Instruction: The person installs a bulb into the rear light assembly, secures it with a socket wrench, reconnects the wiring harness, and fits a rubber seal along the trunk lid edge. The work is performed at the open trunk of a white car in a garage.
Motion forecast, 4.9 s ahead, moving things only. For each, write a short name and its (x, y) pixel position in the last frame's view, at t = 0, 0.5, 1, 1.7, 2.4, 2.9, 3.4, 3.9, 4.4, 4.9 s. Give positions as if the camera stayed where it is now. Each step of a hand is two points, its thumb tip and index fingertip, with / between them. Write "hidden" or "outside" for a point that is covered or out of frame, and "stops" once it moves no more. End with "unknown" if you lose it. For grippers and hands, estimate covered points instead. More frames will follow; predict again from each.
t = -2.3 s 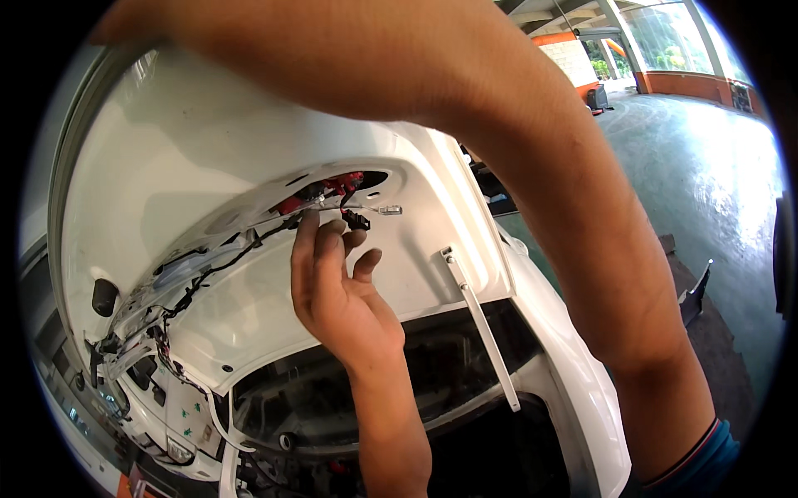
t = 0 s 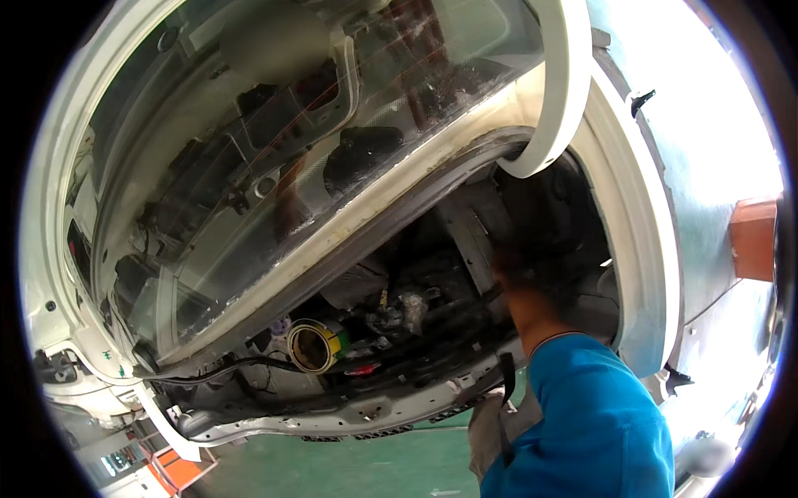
right hand: (490, 250)/(495, 246) (440, 280)/(453, 260) (726, 409)/(696, 240) unknown

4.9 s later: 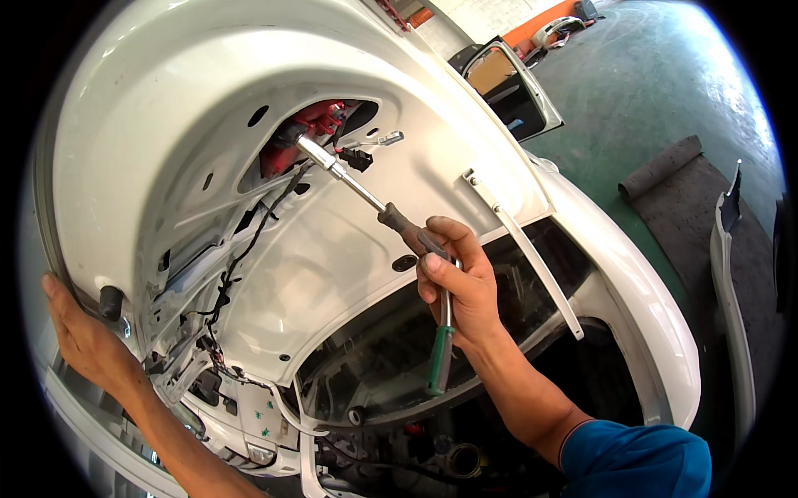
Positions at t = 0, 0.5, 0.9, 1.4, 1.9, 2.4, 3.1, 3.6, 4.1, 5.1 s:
right hand: (452, 227)/(424, 221) (435, 235)/(416, 229) (432, 253)/(419, 228) (430, 254)/(418, 233) (456, 256)/(403, 238) (411, 277)/(420, 215) (401, 282)/(414, 218) (400, 276)/(417, 213) (402, 272)/(408, 223) (409, 270)/(401, 234)

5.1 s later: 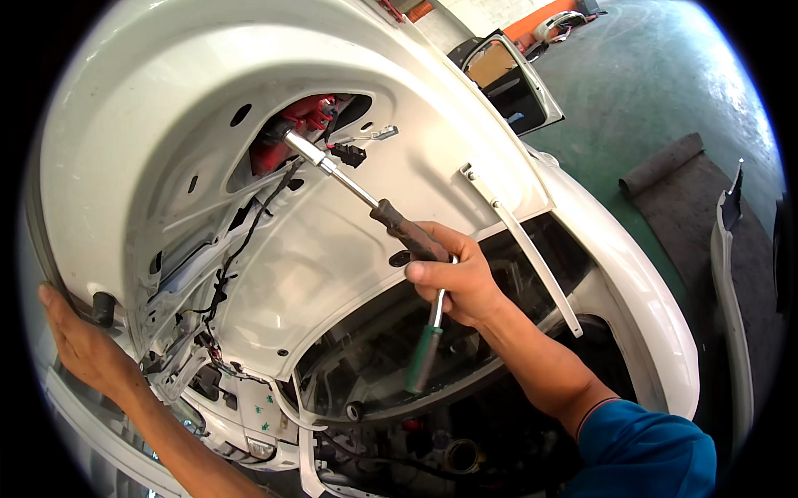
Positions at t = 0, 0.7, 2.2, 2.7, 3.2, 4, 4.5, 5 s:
grey wiring harness plug: (385, 133) (385, 133) (385, 133) (385, 133) (385, 133) (389, 148) (391, 157) (370, 171)
black tail light connector: (349, 156) (349, 156) (349, 156) (349, 156) (349, 156) (344, 140) (353, 149) (363, 161)
right hand: (404, 268)/(396, 231) (404, 265)/(401, 226) (616, 378)/(620, 374) (550, 412)/(550, 409) (493, 271)/(489, 247) (337, 171)/(353, 147) (384, 137)/(388, 120) (360, 131)/(364, 128)

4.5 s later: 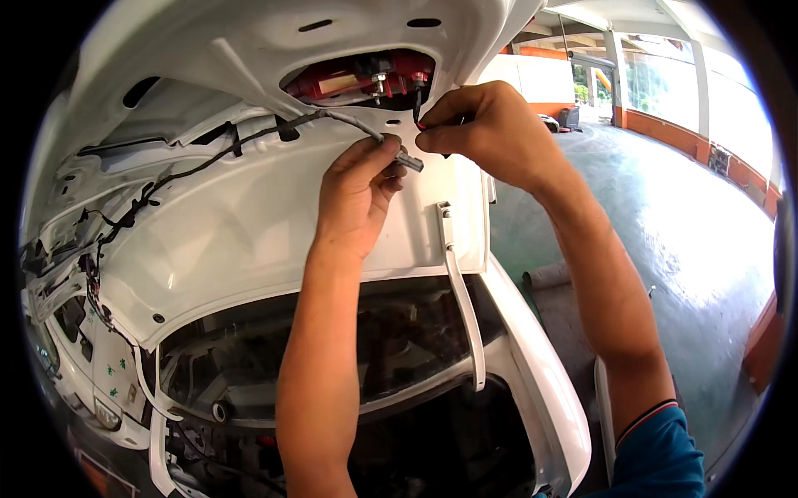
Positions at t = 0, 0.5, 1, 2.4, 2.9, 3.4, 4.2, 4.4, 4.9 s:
grey wiring harness plug: (409, 161) (389, 162) (381, 150) (382, 163) (375, 167) (370, 168) (384, 164) (389, 160) (390, 160)
black tail light connector: (396, 132) (409, 147) (412, 127) (433, 123) (425, 124) (420, 124) (411, 137) (413, 140) (406, 143)
left hand: (386, 140)/(394, 139) (364, 152)/(376, 154) (346, 153)/(362, 152) (376, 181)/(376, 144) (367, 184)/(365, 150) (360, 186)/(364, 148) (378, 178)/(373, 151) (386, 173)/(376, 152) (392, 167)/(379, 160)
right hand: (426, 140)/(427, 128) (420, 121)/(416, 122) (437, 106)/(425, 109) (451, 98)/(421, 106) (442, 102)/(425, 109) (438, 103)/(421, 108) (436, 107)/(417, 114) (435, 112)/(423, 117) (428, 123)/(422, 117)

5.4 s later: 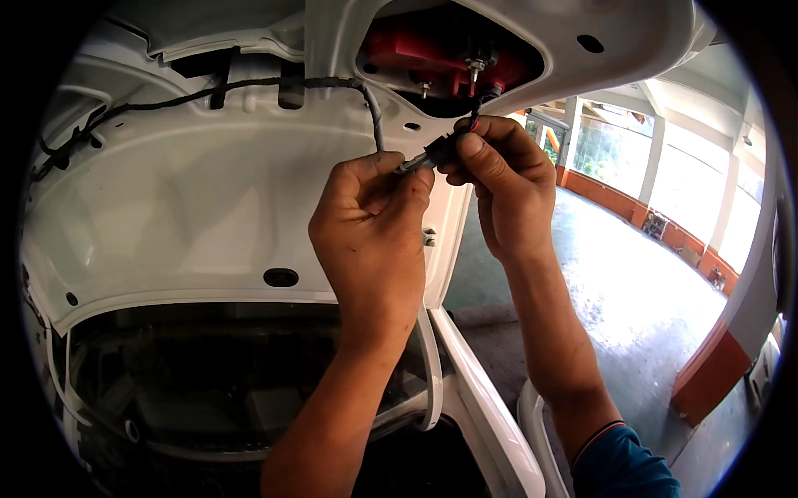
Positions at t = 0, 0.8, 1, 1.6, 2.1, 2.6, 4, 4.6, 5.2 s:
grey wiring harness plug: (415, 163) (416, 166) (417, 168) (413, 162) (393, 169) (397, 116) (408, 96) (399, 95) (417, 115)
black tail light connector: (443, 149) (431, 155) (433, 154) (424, 146) (411, 150) (412, 104) (413, 91) (412, 94) (421, 102)
left hand: (422, 168)/(401, 159) (409, 173)/(403, 152) (411, 171)/(404, 150) (420, 159)/(408, 132) (407, 175)/(385, 132) (409, 136)/(396, 101) (422, 93)/(391, 90) (410, 92)/(388, 76) (431, 121)/(404, 94)
right hand: (467, 138)/(460, 130) (455, 137)/(448, 140) (457, 136)/(447, 134) (467, 163)/(464, 132) (447, 143)/(449, 110) (441, 149)/(445, 115) (421, 116)/(406, 97) (424, 119)/(411, 94) (424, 134)/(416, 104)

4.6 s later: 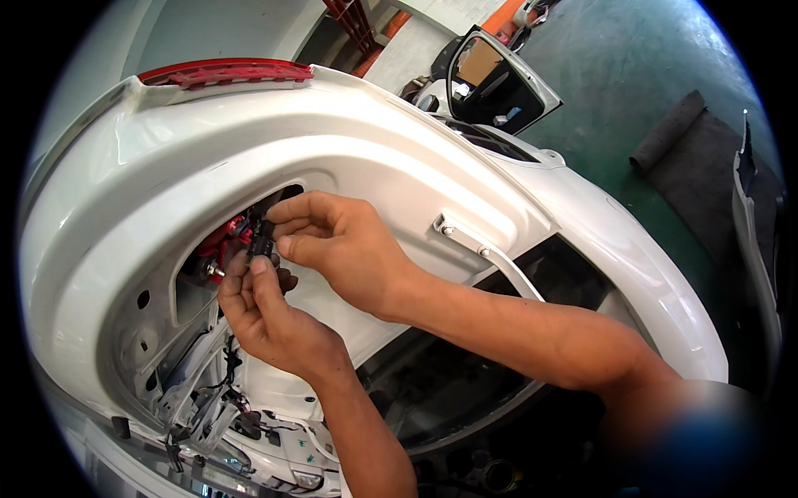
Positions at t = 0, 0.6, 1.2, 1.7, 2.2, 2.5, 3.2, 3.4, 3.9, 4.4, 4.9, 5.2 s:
left hand: (252, 262)/(247, 252) (276, 255)/(261, 249) (273, 253)/(252, 243) (271, 260)/(256, 263) (251, 263)/(232, 266) (248, 261)/(239, 252) (245, 263)/(239, 255) (244, 263)/(238, 256) (243, 263)/(241, 255) (243, 256)/(238, 258) (240, 265)/(237, 256) (234, 263)/(236, 254)
right hand: (281, 247)/(272, 218) (296, 245)/(277, 228) (280, 231)/(272, 216) (276, 230)/(271, 218) (278, 243)/(273, 224) (278, 245)/(270, 224) (279, 246)/(272, 222) (278, 251)/(270, 223) stops

